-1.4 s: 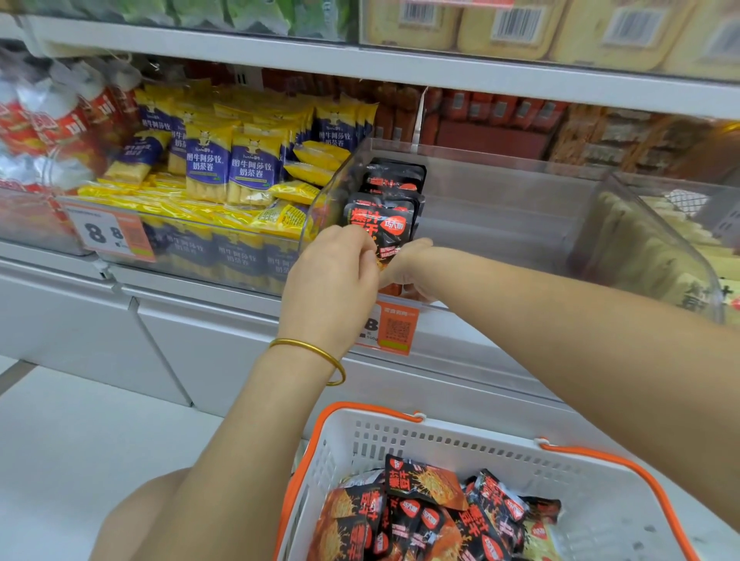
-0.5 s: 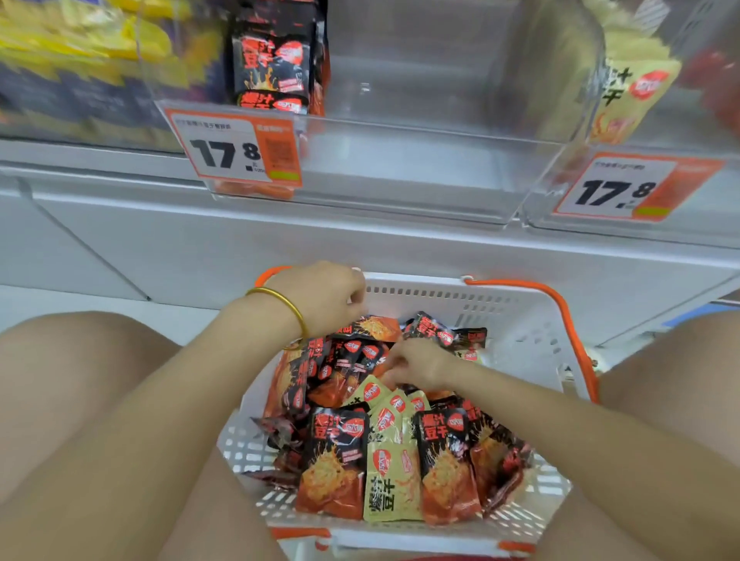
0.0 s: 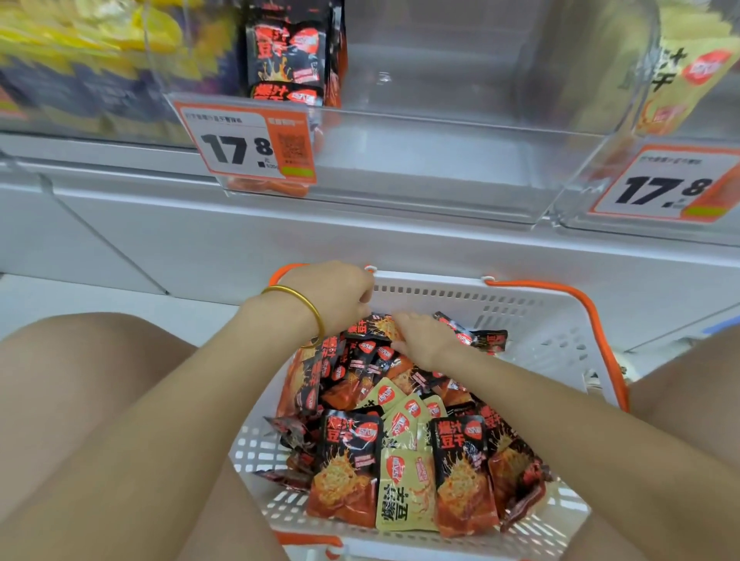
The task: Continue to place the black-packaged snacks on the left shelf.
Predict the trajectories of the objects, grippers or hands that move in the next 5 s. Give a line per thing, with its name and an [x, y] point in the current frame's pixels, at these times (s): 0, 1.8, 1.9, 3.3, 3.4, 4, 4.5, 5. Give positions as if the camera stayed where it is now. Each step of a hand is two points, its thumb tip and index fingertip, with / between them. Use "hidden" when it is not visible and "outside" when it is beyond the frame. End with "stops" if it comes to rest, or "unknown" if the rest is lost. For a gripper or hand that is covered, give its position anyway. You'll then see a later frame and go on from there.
black and orange snack packet: [376, 329] [291, 65] [286, 56] [275, 57] [274, 58] [264, 56] [291, 70] [287, 24]
left hand: [370, 293]/[366, 291] [222, 31]/[231, 4] [222, 31]/[230, 11] [206, 20]/[220, 5] [202, 20]/[217, 1] [162, 15]/outside [256, 16]/outside outside
right hand: [394, 342]/[397, 325] [285, 117]/[302, 103] [287, 93]/[280, 84] [290, 115]/[305, 115] [290, 114]/[305, 115] [282, 103]/[309, 97] [296, 114]/[317, 101] [302, 104]/[311, 103]

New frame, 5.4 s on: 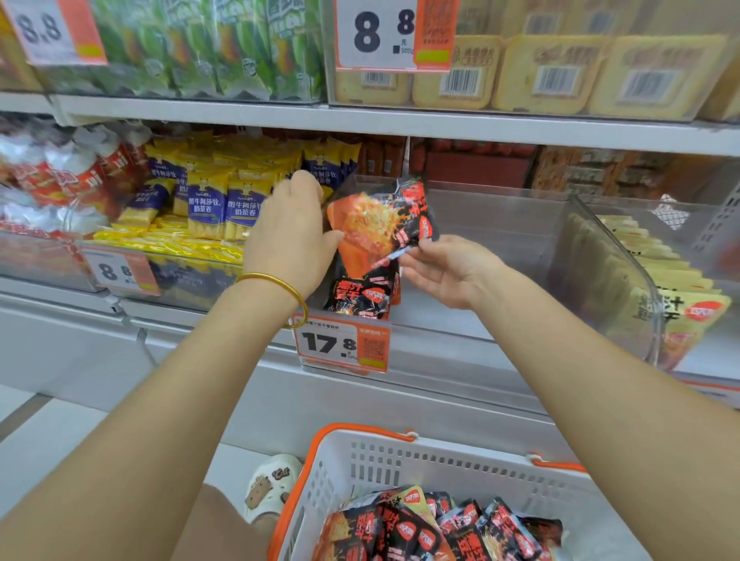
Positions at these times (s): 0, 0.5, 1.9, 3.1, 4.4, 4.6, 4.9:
black and orange snack packet: [382, 226] [367, 278] [360, 256] [358, 257] stops
left hand: [338, 226]/[319, 200] [324, 275]/[346, 281] [359, 300]/[354, 312] [365, 287]/[356, 299] [384, 269]/[373, 296] [409, 437]/[392, 454] [403, 466]/[394, 461]
right hand: [413, 248]/[418, 244] [358, 299]/[379, 318] [353, 300]/[369, 280] [357, 312]/[365, 301] [389, 275]/[399, 256] [435, 432]/[432, 419] [419, 532]/[439, 549]

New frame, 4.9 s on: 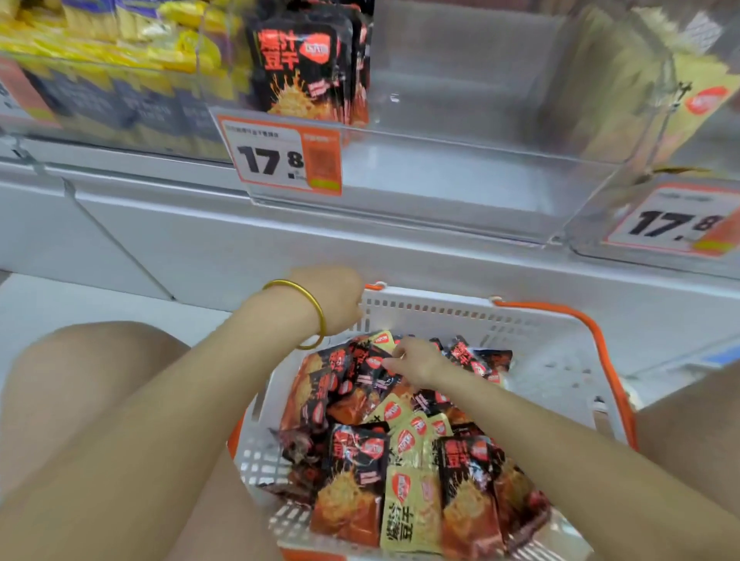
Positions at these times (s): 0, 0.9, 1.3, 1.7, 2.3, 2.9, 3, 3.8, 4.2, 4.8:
black and orange snack packet: hidden [385, 218] [307, 60] [303, 81] [309, 99] [309, 99] [309, 99] hidden hidden hidden
black and orange snack packet: hidden [365, 374] [365, 374] [365, 374] [365, 374] [364, 380] [380, 365] [318, 59] [308, 94] [306, 98]
black and orange snack packet: hidden hidden hidden hidden hidden hidden hidden [296, 347] [296, 347] [328, 361]
left hand: [364, 300]/[357, 299] [378, 171]/[372, 153] [244, 77]/[251, 60] [247, 88]/[260, 85] [309, 210]/[313, 226] [335, 280]/[332, 285] [344, 286]/[340, 282] [226, 64]/[231, 37] [266, 91]/[275, 78] [359, 261]/[359, 266]
right hand: [384, 361]/[401, 373] [407, 215]/[406, 190] [318, 67]/[329, 43] [302, 95]/[326, 90] [373, 223]/[387, 211] [374, 372]/[394, 366] [386, 354]/[401, 343] [322, 65]/[337, 64] [329, 82]/[369, 99] [343, 353]/[359, 363]

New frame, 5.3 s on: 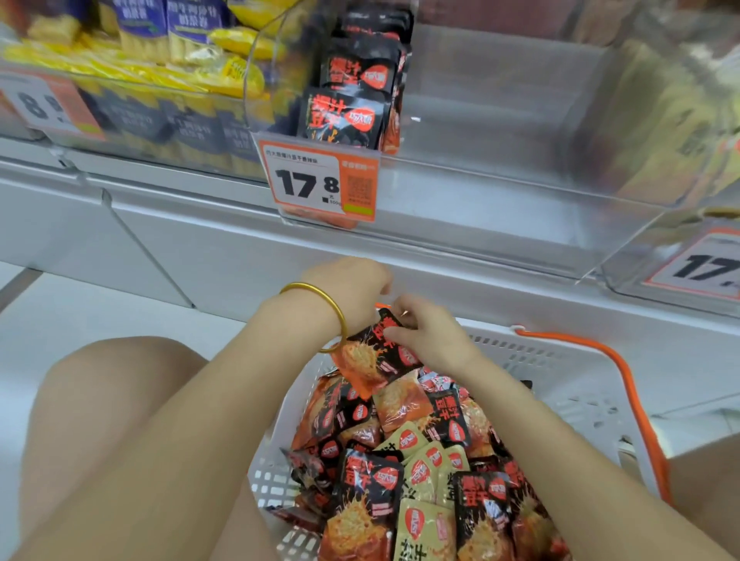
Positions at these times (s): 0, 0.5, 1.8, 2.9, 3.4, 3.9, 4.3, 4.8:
black and orange snack packet: [375, 353] [420, 75] [332, 82] [334, 95] [334, 96] [332, 99] [330, 97] [343, 96]
left hand: [374, 306]/[383, 288] [368, 70]/[357, 42] [329, 112]/[314, 153] [355, 115]/[335, 152] [353, 112]/[330, 142] [343, 105]/[330, 153] [334, 97]/[333, 137] [319, 247]/[336, 251]
right hand: [385, 330]/[398, 327] [428, 99]/[434, 53] [351, 148]/[369, 146] [369, 116]/[385, 104] [357, 138]/[393, 116] [357, 144]/[394, 118] [346, 149]/[368, 123] [374, 333]/[369, 337]

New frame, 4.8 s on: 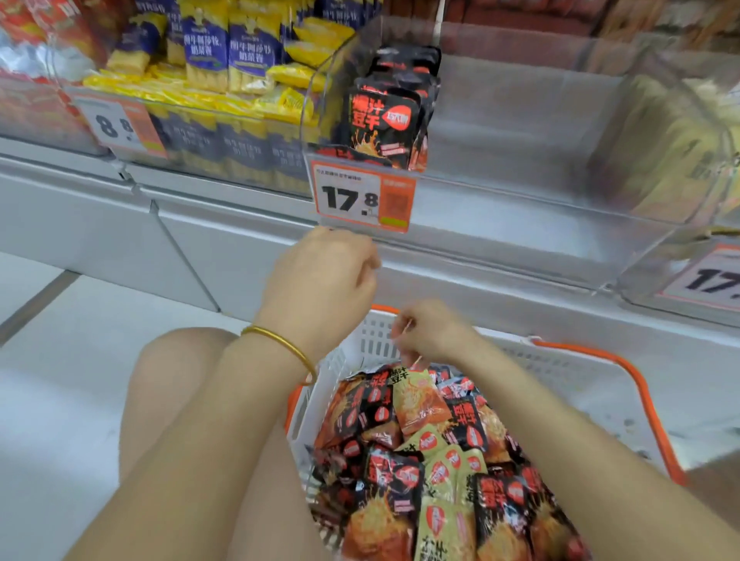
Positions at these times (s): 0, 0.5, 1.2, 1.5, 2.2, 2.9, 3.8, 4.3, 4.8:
black and orange snack packet: [356, 411] [355, 413] [412, 341] [435, 218] [374, 129] [373, 150] [372, 148] [372, 148] hidden
black and orange snack packet: hidden hidden hidden [350, 406] [350, 406] [350, 406] [373, 389] [415, 261] [364, 137]
left hand: [361, 257]/[373, 262] [368, 295]/[378, 297] [415, 289]/[415, 275] [356, 169]/[375, 155] [312, 163]/[331, 99] [321, 191]/[343, 160] [347, 286]/[364, 284] [401, 201]/[398, 195] [325, 145]/[340, 126]
right hand: [400, 340]/[395, 344] [376, 388]/[390, 377] [432, 307]/[426, 295] [461, 210]/[466, 176] [379, 143]/[408, 114] [382, 168]/[421, 127] [398, 375]/[387, 357] [432, 263]/[433, 230] [366, 164]/[398, 153]

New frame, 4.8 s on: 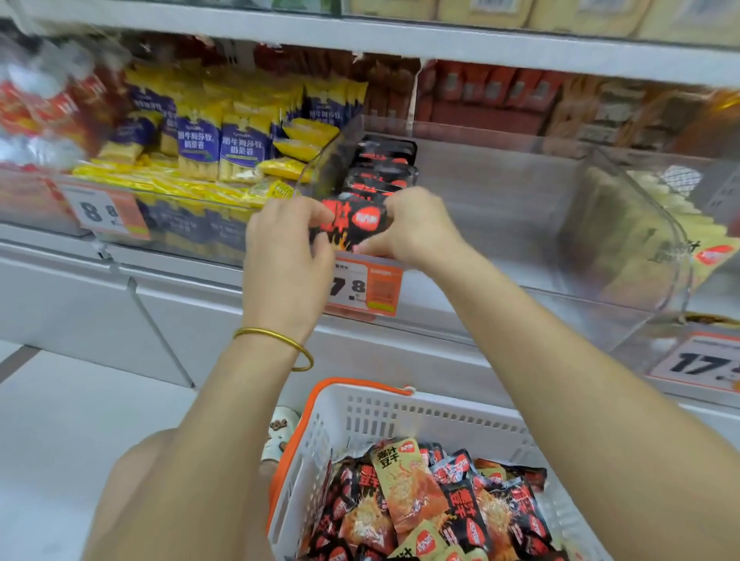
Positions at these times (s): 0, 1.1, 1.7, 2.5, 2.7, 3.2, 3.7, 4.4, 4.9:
black and orange snack packet: hidden [335, 490] [404, 375] [351, 233] stops
black and orange snack packet: outside outside outside outside outside outside outside [439, 498] [467, 183]
left hand: [313, 234]/[327, 215] [335, 340]/[347, 344] [383, 319]/[385, 319] [299, 230]/[326, 200] [292, 236]/[321, 202] [367, 366]/[389, 358] [376, 386]/[391, 380] [420, 389]/[419, 388] [301, 228]/[321, 195]
right hand: [352, 247]/[383, 238] [360, 457]/[348, 470] [425, 352]/[430, 328] [358, 224]/[382, 230] [374, 229]/[396, 226] [412, 471]/[410, 472] outside [438, 413]/[443, 401] [474, 188]/[490, 164]

